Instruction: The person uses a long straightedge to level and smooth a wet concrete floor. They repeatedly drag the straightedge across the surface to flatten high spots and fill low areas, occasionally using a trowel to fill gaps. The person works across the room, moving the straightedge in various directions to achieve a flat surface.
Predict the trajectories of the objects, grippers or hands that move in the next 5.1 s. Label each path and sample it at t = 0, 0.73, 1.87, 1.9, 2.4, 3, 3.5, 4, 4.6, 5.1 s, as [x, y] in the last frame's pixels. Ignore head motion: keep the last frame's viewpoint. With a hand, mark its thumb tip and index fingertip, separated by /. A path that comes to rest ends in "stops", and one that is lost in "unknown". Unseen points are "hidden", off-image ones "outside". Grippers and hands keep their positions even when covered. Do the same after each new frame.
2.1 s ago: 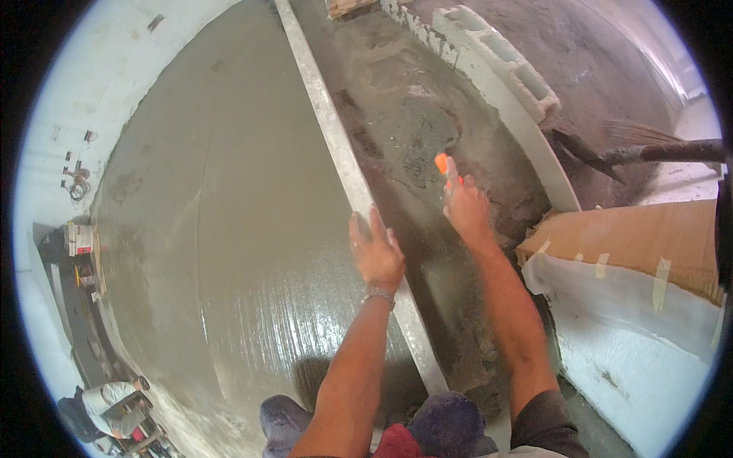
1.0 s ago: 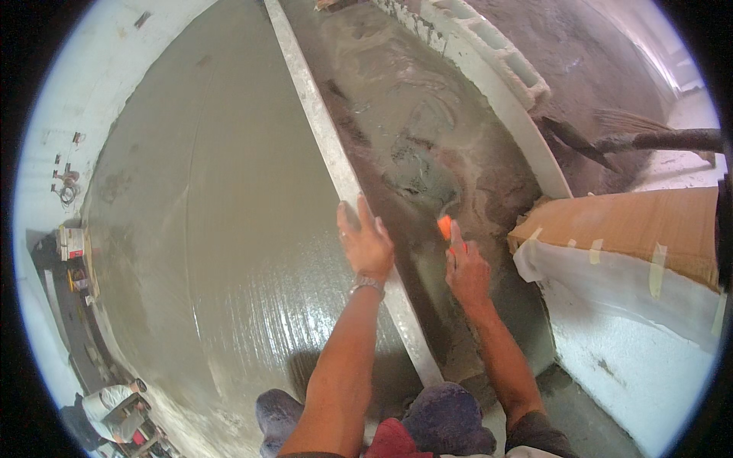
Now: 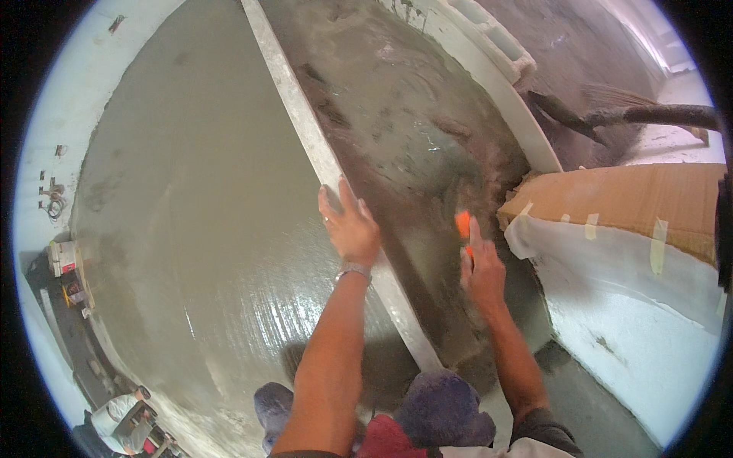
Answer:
orange-handled trowel: [462, 214] [447, 265] [439, 263] [437, 257] [445, 237] [451, 222] [377, 179] [319, 94] [333, 74] [360, 72]
right hand: [464, 254]/[475, 220] [456, 302]/[460, 271] [445, 303]/[451, 272] [444, 296]/[450, 265] [449, 277]/[460, 244] [457, 261]/[464, 229] [390, 218]/[389, 185] [328, 115]/[328, 98] [340, 102]/[343, 76] [366, 98]/[369, 70]

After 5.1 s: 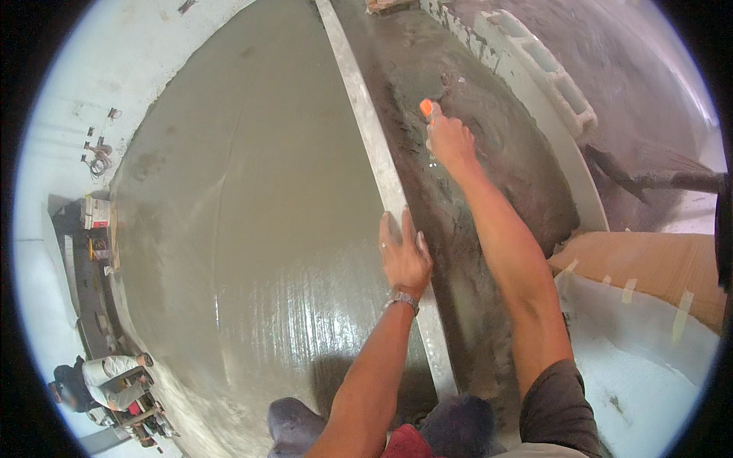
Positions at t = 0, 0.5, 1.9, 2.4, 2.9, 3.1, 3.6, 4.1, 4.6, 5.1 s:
long aluminum straightedge: [379, 155] [371, 156] [264, 348] [319, 346] [394, 346] [414, 348] [448, 356] [456, 348] [467, 357] [482, 354]
orange-handled trowel: [426, 105] [479, 168] [275, 444] hidden hidden hidden hidden hidden hidden hidden
left hand: [419, 236]/[403, 209] [415, 227]/[398, 205] [281, 445]/[280, 446] [244, 400]/[241, 396] [319, 418]/[309, 405] [379, 400]/[368, 376] [450, 333]/[413, 313] [447, 334]/[419, 313] [455, 341]/[430, 321] [467, 340]/[444, 320]
right hand: [429, 132]/[434, 104] [477, 208]/[494, 180] [286, 371]/[260, 340] [393, 412]/[399, 387] [438, 406]/[459, 388] [429, 387]/[450, 371] [440, 396]/[451, 383] [448, 395]/[455, 381] [455, 401]/[465, 389] [468, 399]/[477, 386]

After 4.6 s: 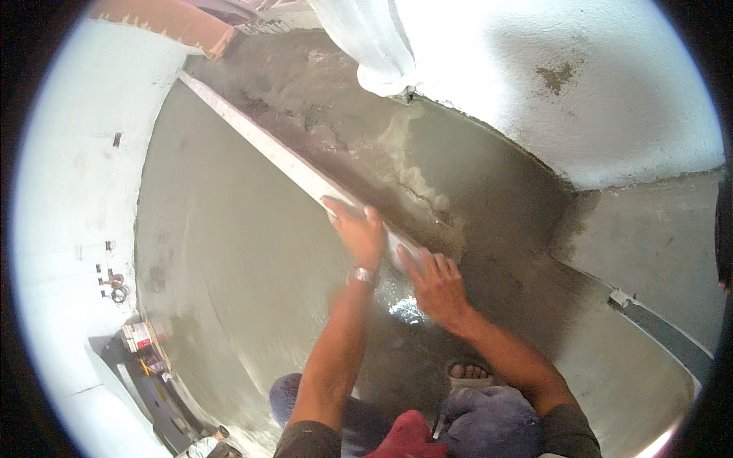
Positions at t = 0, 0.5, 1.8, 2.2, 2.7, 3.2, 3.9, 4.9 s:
long aluminum straightedge: [298, 172] [308, 160] [267, 187] [303, 205] [323, 207] [340, 202] [310, 190] [288, 184]
left hand: [368, 207]/[321, 195] [379, 198]/[332, 188] [328, 204]/[282, 197] [369, 233]/[314, 223] [382, 229]/[327, 226] [385, 221]/[331, 218] [383, 211]/[332, 211] [296, 396]/[292, 382]
right hand: [421, 277]/[402, 246] [432, 265]/[414, 236] [377, 312]/[358, 264] [413, 326]/[417, 280] [456, 338]/[457, 299] [464, 331]/[467, 290] [466, 316]/[467, 275] [456, 265]/[461, 221]

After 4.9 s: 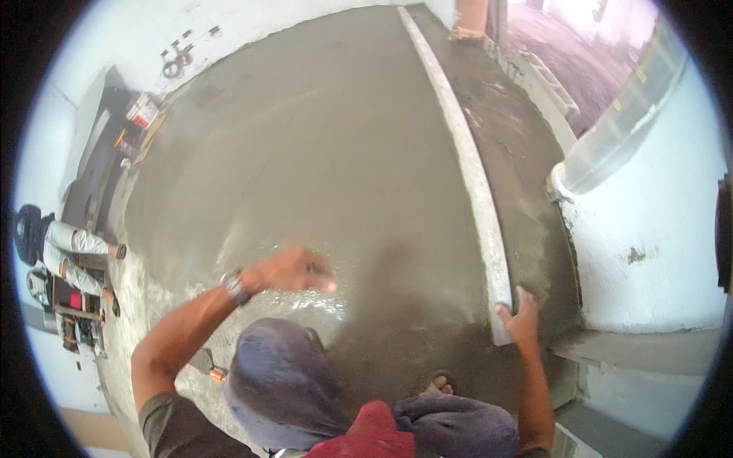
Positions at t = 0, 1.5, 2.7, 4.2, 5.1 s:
long aluminum straightedge: [471, 166] [444, 116] [452, 111] [479, 127] [470, 126]
orange-handled trowel: [213, 370] [213, 370] [213, 370] [213, 370] [229, 395]
left hand: [333, 293]/[323, 280] outside outside [241, 308]/[232, 299] [252, 391]/[257, 397]
right hand: [498, 310]/[523, 288] [482, 205]/[488, 192] [493, 198]/[496, 181] [529, 206]/[528, 195] [529, 212]/[528, 200]

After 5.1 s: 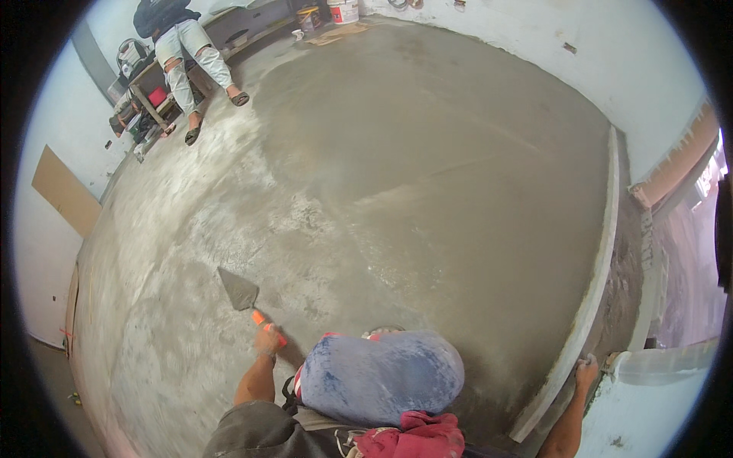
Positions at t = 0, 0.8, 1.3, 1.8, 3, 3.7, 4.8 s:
long aluminum straightedge: [601, 275] [597, 297] [583, 317] [587, 302] [576, 257] [461, 179] [281, 160]
orange-handled trowel: [253, 311] [245, 326] stops
left hand: [276, 324]/[272, 329] [330, 325]/[374, 333] outside unknown
right hand: [584, 363]/[590, 354] [577, 356]/[589, 349] [568, 343]/[581, 341] [551, 350]/[568, 350] [539, 252]/[566, 261] [438, 196]/[474, 198] [272, 200]/[293, 179]

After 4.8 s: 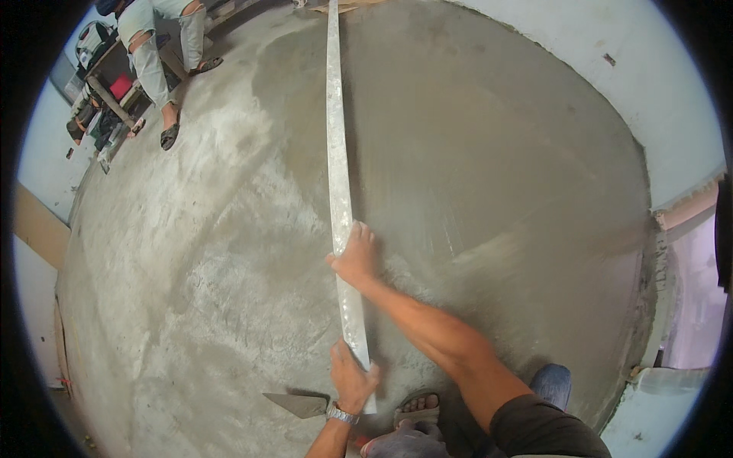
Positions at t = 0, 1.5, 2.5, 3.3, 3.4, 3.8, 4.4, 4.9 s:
long aluminum straightedge: [339, 195] [326, 244] [329, 203] [326, 208] [321, 208] [291, 178] [290, 190] [264, 168]
left hand: [374, 365]/[342, 337] [323, 274]/[302, 241] [310, 261]/[285, 234] [305, 259]/[279, 239] [303, 258]/[275, 238] [278, 225]/[256, 203] [252, 304]/[219, 277] [243, 331]/[213, 305]
right hand: [331, 257]/[358, 222] [538, 387]/[548, 354] [529, 399]/[541, 366] [532, 400]/[544, 366] [532, 402]/[544, 368] [531, 403]/[543, 369] [530, 397]/[541, 362] [532, 390]/[545, 356]

